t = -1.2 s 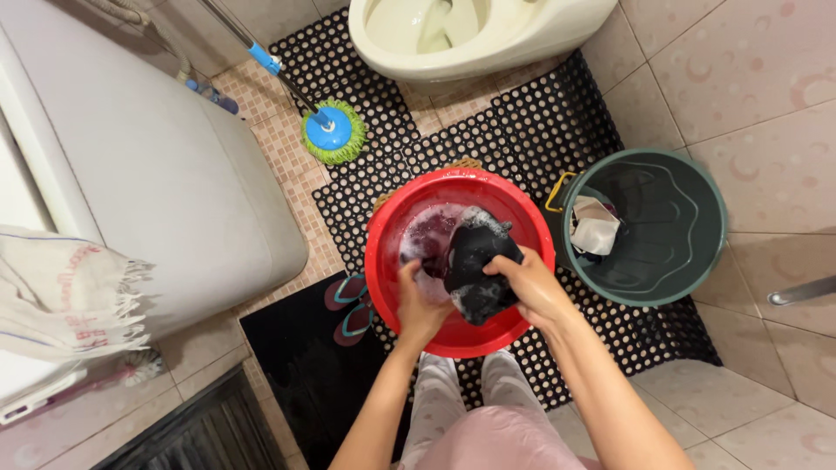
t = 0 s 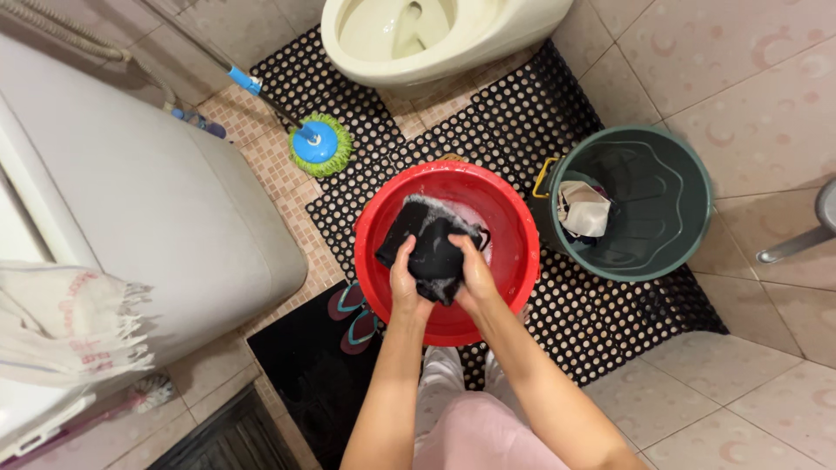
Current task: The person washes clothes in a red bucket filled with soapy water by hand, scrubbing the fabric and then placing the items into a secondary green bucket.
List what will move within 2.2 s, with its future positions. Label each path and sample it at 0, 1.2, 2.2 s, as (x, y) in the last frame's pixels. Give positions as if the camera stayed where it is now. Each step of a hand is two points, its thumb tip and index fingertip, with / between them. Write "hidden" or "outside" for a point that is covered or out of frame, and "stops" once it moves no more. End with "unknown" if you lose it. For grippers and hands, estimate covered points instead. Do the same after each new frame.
black garment: (430, 249) (429, 244) (506, 237)
left hand: (409, 237)/(426, 229) (444, 230)/(433, 242) (551, 211)/(513, 201)
right hand: (454, 235)/(443, 232) (452, 239)/(437, 248) (532, 228)/(513, 214)

